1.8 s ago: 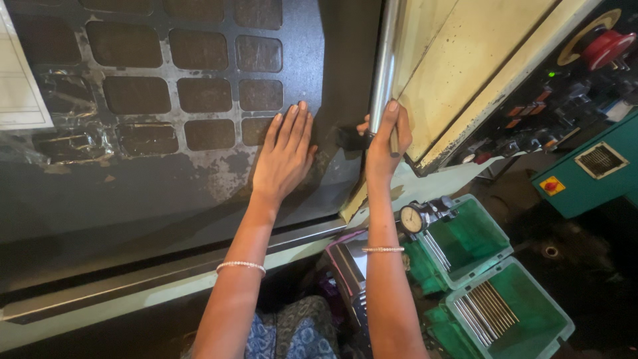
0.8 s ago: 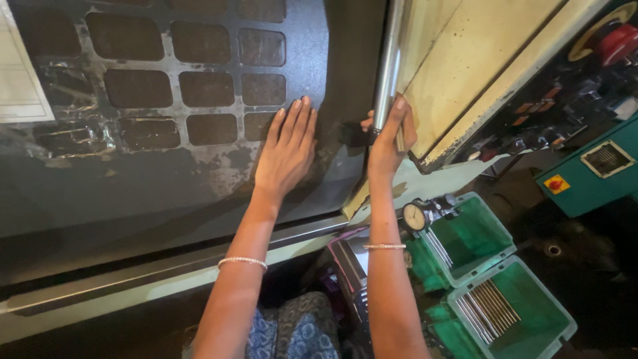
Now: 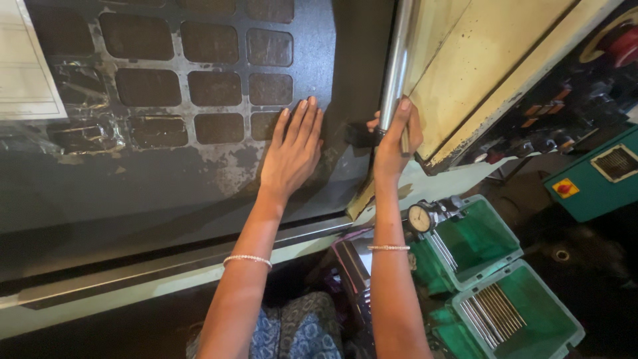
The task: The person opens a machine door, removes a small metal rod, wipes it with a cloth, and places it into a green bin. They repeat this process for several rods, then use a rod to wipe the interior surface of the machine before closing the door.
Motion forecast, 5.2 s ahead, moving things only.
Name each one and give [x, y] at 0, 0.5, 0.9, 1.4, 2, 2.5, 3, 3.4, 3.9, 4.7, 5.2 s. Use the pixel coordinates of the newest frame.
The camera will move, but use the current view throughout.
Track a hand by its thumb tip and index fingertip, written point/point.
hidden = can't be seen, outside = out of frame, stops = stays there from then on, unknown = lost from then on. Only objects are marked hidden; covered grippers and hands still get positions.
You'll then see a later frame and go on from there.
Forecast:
small steel rod: [406, 140] [405, 140] [406, 141] [405, 142] [406, 141] [405, 143] [405, 142] [405, 143] [405, 142] [405, 141] [391, 201]
left hand: [319, 141]/[317, 110] [318, 142]/[317, 110] [319, 142]/[317, 110] [318, 142]/[317, 110] [319, 140]/[317, 108] [319, 141]/[320, 113] [315, 150]/[326, 124] [315, 149]/[327, 123] [312, 148]/[325, 124] [313, 149]/[325, 122] [409, 84]/[391, 81]
right hand: [409, 103]/[392, 97] [409, 103]/[393, 94] [408, 103]/[392, 99] [407, 105]/[390, 103] [408, 103]/[390, 100] [407, 104]/[391, 101] [406, 104]/[390, 101] [406, 104]/[390, 101] [407, 103]/[390, 103] [406, 104]/[388, 102] [394, 179]/[402, 165]

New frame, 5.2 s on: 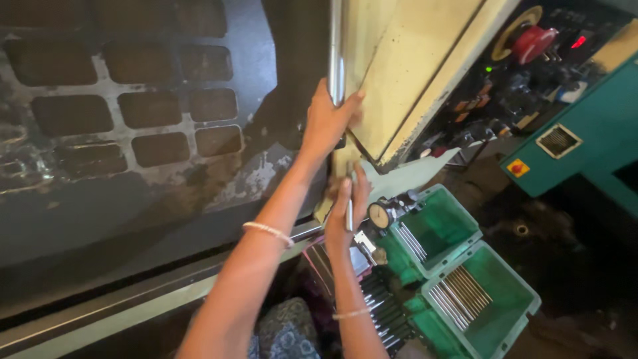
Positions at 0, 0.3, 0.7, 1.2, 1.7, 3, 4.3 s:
dark sliding machine door: [164, 145] [164, 146] [108, 154] outside outside outside outside
small steel rod: [350, 202] [350, 207] [332, 186] [212, 191] [98, 181] [68, 141] [97, 119]
left hand: [354, 88]/[338, 86] [352, 96]/[342, 94] [311, 100]/[300, 96] [87, 113]/[76, 107] outside outside outside
right hand: [350, 181]/[357, 167] [355, 190]/[345, 192] [346, 165]/[327, 174] [242, 160]/[214, 184] [104, 132]/[100, 147] [101, 89]/[74, 99] [90, 113]/[93, 108]

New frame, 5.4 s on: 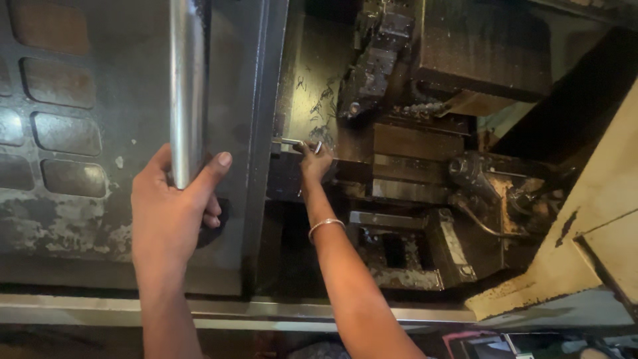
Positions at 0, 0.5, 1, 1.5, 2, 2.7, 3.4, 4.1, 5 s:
dark sliding machine door: [110, 155] [100, 148] [99, 150] [127, 170] [280, 185] [408, 205] [404, 241] stops
small machined steel rod: [319, 149] [305, 176] [292, 202] [355, 272] [535, 355] outside outside outside outside
left hand: [228, 156]/[211, 163] [228, 157]/[216, 161] [227, 158]/[224, 153] [239, 147]/[224, 152] [405, 166]/[384, 171] [590, 209]/[556, 196] [585, 223]/[563, 204] [602, 251]/[574, 219] unknown
right hand: [298, 137]/[304, 137] [296, 127]/[294, 134] [299, 152]/[296, 156] [334, 217]/[336, 220] [460, 275]/[468, 282] outside outside outside outside

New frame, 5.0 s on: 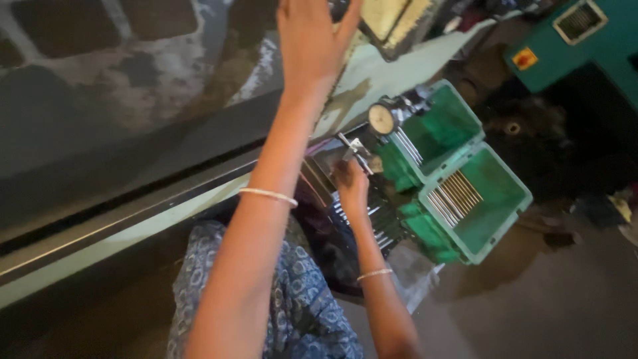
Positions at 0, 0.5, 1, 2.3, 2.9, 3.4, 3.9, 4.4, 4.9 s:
small machined steel rod: [346, 163] [348, 167] [349, 163] [349, 164] [357, 150] [373, 160] [363, 158] [334, 194] [351, 187]
notched metal snap gauge: [359, 149] [359, 149] [359, 149] [359, 149] [359, 149] [359, 149] [358, 150] [310, 192] [319, 196]
slotted metal snap gauge: hidden hidden hidden hidden hidden hidden [355, 148] [305, 199] [275, 235]
right hand: [336, 170]/[339, 163] [335, 179]/[337, 169] [342, 168]/[343, 159] [336, 176]/[337, 166] [344, 161]/[344, 151] [364, 150]/[365, 149] [357, 151]/[365, 145] [318, 190]/[318, 189] [332, 185]/[328, 192]

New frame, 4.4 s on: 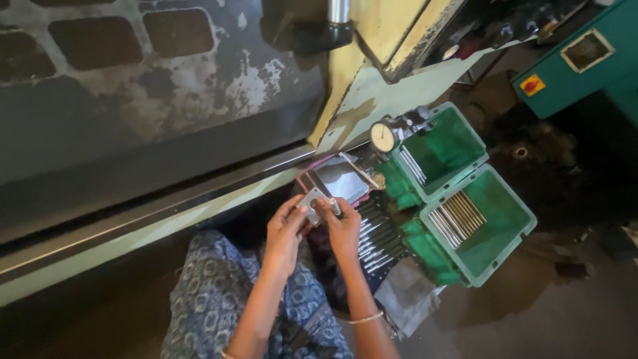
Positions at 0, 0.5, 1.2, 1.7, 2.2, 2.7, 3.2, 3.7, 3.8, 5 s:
small machined steel rod: [336, 208] [353, 202] [300, 219] [307, 226] [330, 226] [299, 219] [326, 235] [323, 232] [344, 213] [292, 225]
notched metal snap gauge: [313, 205] [320, 209] [300, 223] [316, 223] [309, 216] [306, 225] [300, 234] [295, 242] [313, 226] [296, 225]
slotted metal snap gauge: [307, 211] [275, 245] [277, 260] [284, 261] [293, 233] [280, 254] [278, 204] [270, 206] [267, 215] [278, 254]
left hand: [303, 208]/[304, 197] [266, 202]/[279, 221] [283, 213]/[295, 233] [296, 216]/[303, 239] [291, 211]/[298, 236] [288, 213]/[296, 240] [267, 204]/[285, 213] [265, 208]/[269, 196] [261, 218]/[265, 202] [285, 212]/[293, 236]
right hand: [320, 203]/[321, 203] [334, 200]/[330, 206] [311, 229]/[312, 220] [300, 238]/[304, 226] [310, 230]/[312, 228] [311, 232]/[314, 224] [305, 237]/[309, 237] [310, 237]/[306, 230] [331, 220]/[325, 219] [312, 244]/[312, 231]

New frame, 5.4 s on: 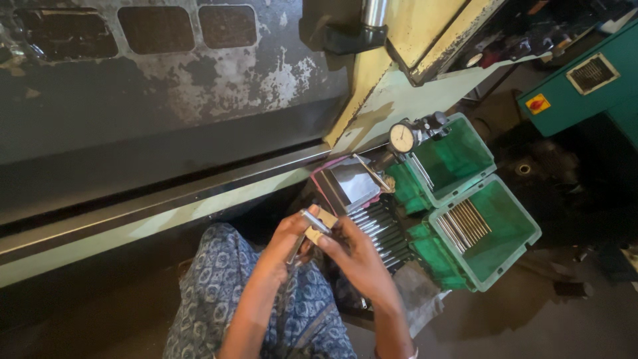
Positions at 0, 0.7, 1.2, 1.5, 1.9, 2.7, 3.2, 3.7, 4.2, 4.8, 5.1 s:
small machined steel rod: [318, 223] [316, 218] [321, 225] [329, 229] [322, 224] [336, 201] [288, 220] [333, 207] [373, 165] [358, 213] [364, 215]
notched metal snap gauge: [325, 220] [320, 215] [327, 220] [334, 223] [327, 221] [316, 220] [300, 236] [328, 221] [370, 164] [388, 163] [388, 163]
slotted metal snap gauge: [297, 247] [297, 245] [299, 250] [305, 251] [299, 250] [290, 232] [289, 232] [322, 223] [366, 163] [385, 165] [385, 165]
left hand: [313, 209]/[319, 228] [308, 205]/[318, 221] [316, 211]/[321, 226] [322, 212]/[330, 219] [316, 207]/[325, 223] [284, 197]/[301, 210] [270, 198]/[287, 197] [285, 201]/[294, 190] [291, 204]/[297, 198] [357, 212]/[351, 191] [367, 215]/[370, 202]
right hand: [323, 240]/[324, 234] [332, 234]/[333, 225] [324, 240]/[325, 229] [317, 241]/[321, 219] [319, 243]/[322, 227] [323, 218]/[325, 220] [281, 241]/[296, 229] [331, 220]/[342, 217] [372, 172]/[379, 169] [356, 221]/[362, 204] [357, 227]/[360, 207]

